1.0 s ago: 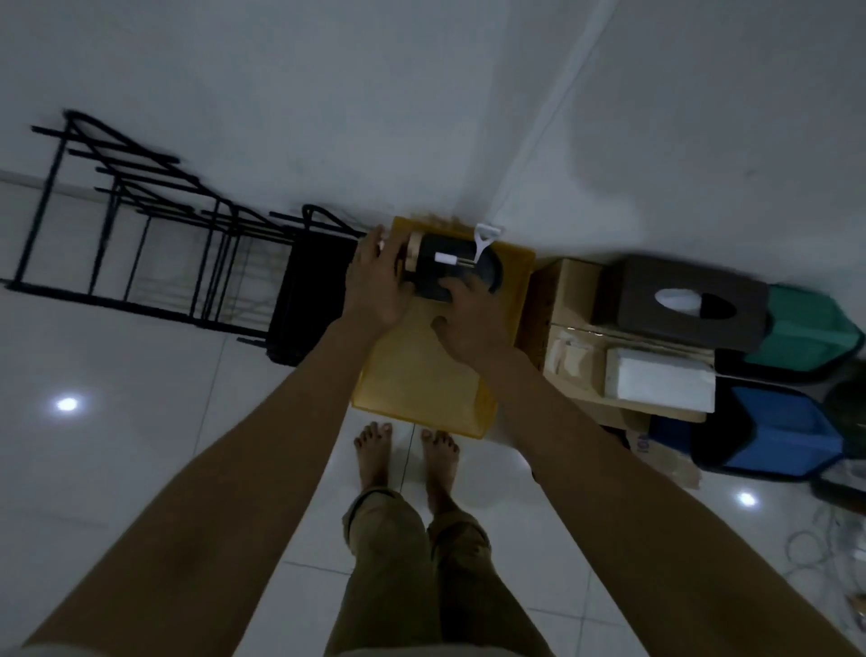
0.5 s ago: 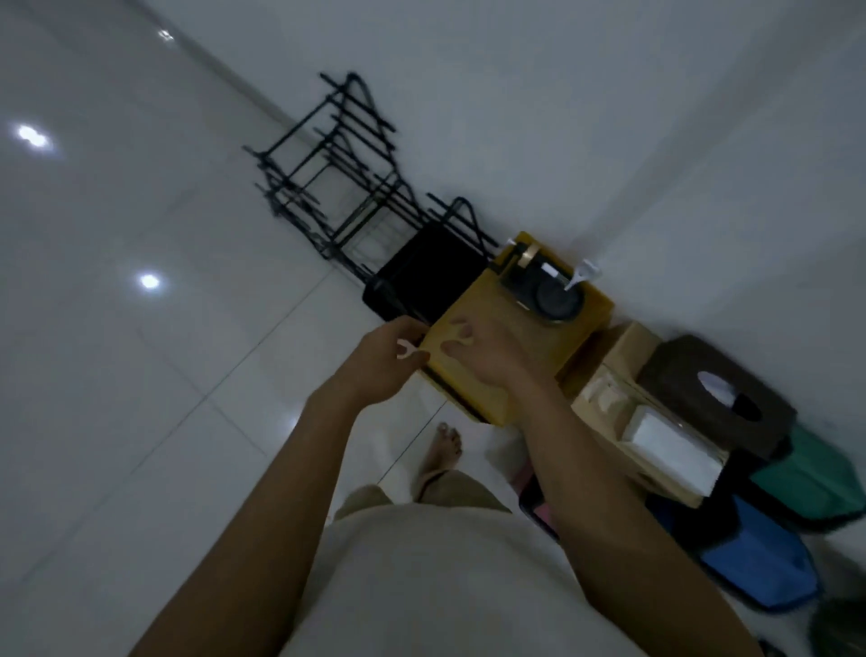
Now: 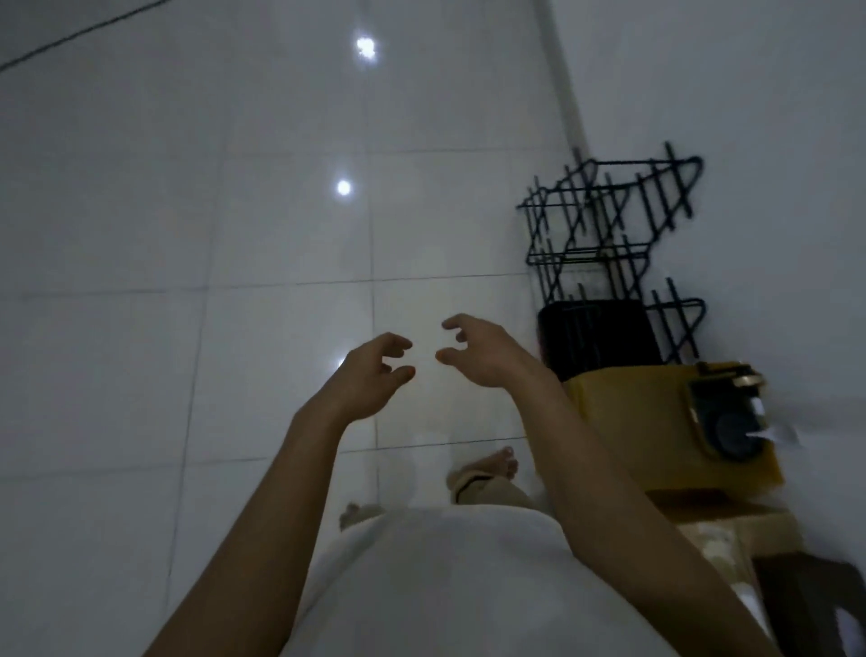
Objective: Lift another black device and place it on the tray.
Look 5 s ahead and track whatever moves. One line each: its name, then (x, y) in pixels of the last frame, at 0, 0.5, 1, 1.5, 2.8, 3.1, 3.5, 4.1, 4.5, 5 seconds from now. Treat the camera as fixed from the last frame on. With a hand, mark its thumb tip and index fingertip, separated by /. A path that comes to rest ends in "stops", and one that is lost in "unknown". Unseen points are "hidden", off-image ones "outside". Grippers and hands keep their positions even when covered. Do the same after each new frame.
left hand: (414, 365)/(412, 340) (31, 500)/(22, 479) outside outside outside outside outside outside outside outside
right hand: (436, 349)/(446, 320) (61, 468)/(68, 429) outside outside outside outside outside outside outside outside

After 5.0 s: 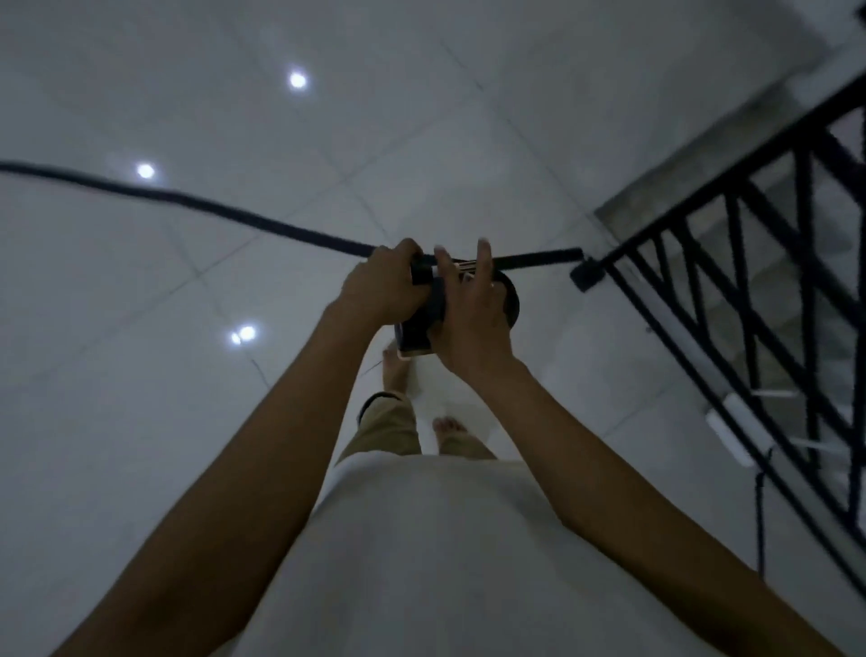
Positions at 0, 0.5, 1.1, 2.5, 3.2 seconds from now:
black device with gold band: (430, 309) (242, 541) outside outside outside
left hand: (430, 280)/(416, 257) (156, 565)/(154, 594) outside outside outside
right hand: (432, 316)/(443, 247) (171, 551)/(175, 537) outside outside outside

